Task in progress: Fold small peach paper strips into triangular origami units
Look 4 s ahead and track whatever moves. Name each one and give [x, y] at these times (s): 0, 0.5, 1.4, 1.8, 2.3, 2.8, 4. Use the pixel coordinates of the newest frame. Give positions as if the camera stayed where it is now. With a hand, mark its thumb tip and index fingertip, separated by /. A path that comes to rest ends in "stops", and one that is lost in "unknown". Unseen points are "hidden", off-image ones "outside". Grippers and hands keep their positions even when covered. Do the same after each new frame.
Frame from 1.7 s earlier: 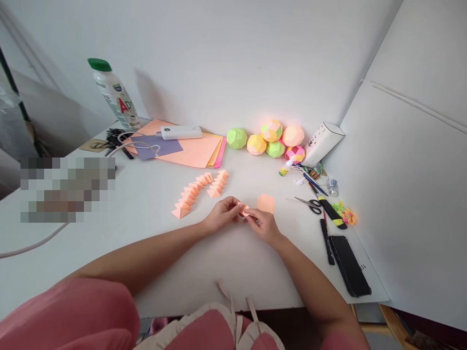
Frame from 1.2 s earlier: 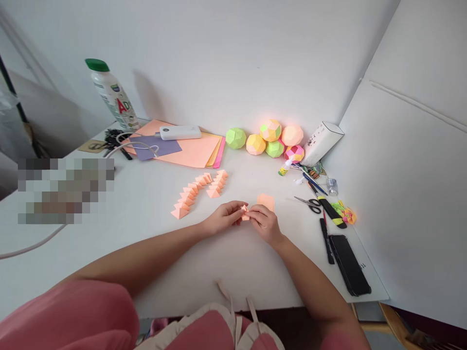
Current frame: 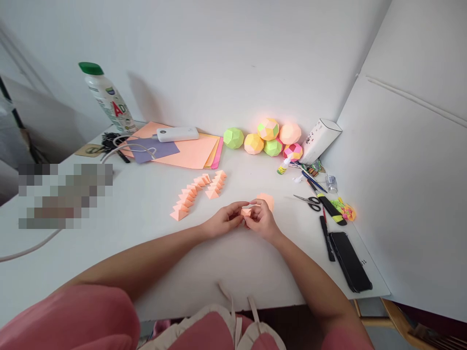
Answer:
folded peach origami unit: [247, 211] [244, 211] [246, 212] [245, 212] [244, 212] [244, 210] [207, 193]
left hand: [259, 216]/[265, 204] [255, 208]/[262, 202] [257, 208]/[258, 212] [256, 209]/[257, 212] [257, 210]/[257, 213] [255, 207]/[255, 211] [265, 239]/[259, 245]
right hand: [260, 216]/[265, 203] [264, 213]/[258, 209] [263, 210]/[262, 212] [263, 209]/[261, 212] [263, 209]/[261, 213] [263, 209]/[265, 212] [230, 197]/[231, 201]

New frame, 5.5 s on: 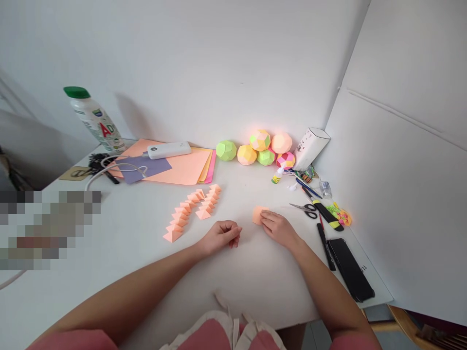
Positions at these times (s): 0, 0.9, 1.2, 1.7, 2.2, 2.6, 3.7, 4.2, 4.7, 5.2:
small peach paper square: [260, 215] [259, 214] [259, 214] [258, 213] [242, 226] [246, 227] [246, 232] stops
left hand: [257, 226]/[250, 238] [256, 223]/[252, 235] [257, 223]/[252, 236] [255, 221]/[262, 230] [255, 220]/[256, 230] [256, 224]/[260, 234] [261, 232]/[260, 235] stops
right hand: [279, 220]/[272, 223] [282, 219]/[272, 218] [282, 218]/[272, 219] [281, 219]/[272, 215] [264, 235]/[255, 235] [265, 230]/[264, 235] [265, 230]/[265, 233] [267, 228]/[266, 227] [264, 229]/[265, 235] [264, 229]/[265, 235]

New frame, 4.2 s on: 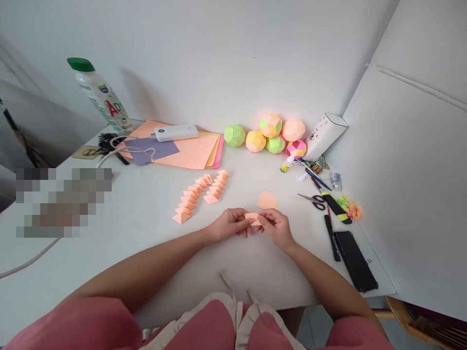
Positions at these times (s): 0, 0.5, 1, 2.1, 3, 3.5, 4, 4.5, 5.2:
right hand: [275, 216]/[274, 215] [272, 216]/[272, 222] [272, 216]/[272, 222] [272, 216]/[272, 223] [272, 216]/[272, 223] [272, 215]/[272, 224] [273, 213]/[273, 222] [269, 225]/[268, 224] [276, 218]/[276, 216]

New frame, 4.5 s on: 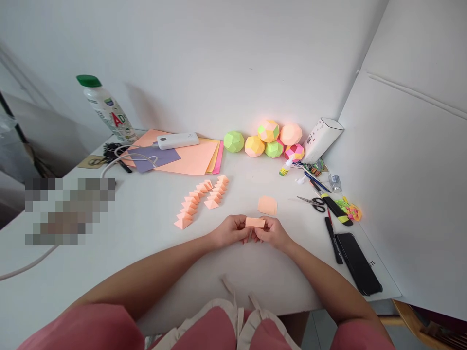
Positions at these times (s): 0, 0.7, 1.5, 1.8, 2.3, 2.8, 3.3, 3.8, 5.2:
left hand: [270, 226]/[265, 231] [267, 224]/[262, 229] [267, 223]/[259, 226] [266, 220]/[259, 224] [263, 212]/[263, 219] [265, 217]/[265, 220] [266, 222]/[266, 218] [265, 215]/[263, 214] [269, 221]/[264, 226]
right hand: [269, 229]/[269, 228] [276, 221]/[276, 220] [272, 223]/[269, 225] [272, 223]/[270, 224] [269, 225]/[272, 226] [269, 224]/[272, 227] [272, 226]/[271, 225] [269, 229]/[266, 227] [271, 221]/[272, 223]

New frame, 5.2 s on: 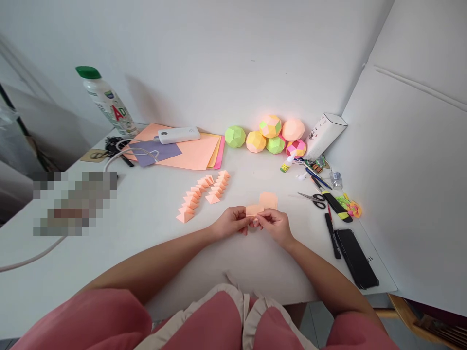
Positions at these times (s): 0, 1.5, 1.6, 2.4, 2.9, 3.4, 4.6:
left hand: [270, 216]/[265, 221] [268, 221]/[264, 223] [267, 222]/[264, 224] [267, 221]/[263, 224] [266, 210]/[256, 209] [266, 213]/[270, 210] [270, 219]/[273, 221]

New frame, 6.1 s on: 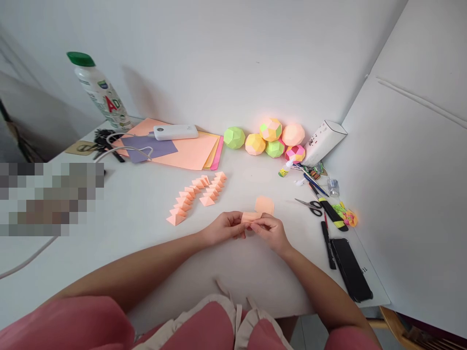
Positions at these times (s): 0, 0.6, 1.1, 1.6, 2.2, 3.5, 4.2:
left hand: [264, 222]/[264, 225] [264, 221]/[261, 226] [265, 221]/[262, 227] [265, 220]/[263, 224] [264, 218]/[264, 225] [259, 231]/[259, 230] [259, 230]/[258, 230]
right hand: [266, 223]/[264, 224] [267, 222]/[263, 224] [267, 223]/[266, 226] [268, 220]/[272, 209] [266, 220]/[266, 227] stops

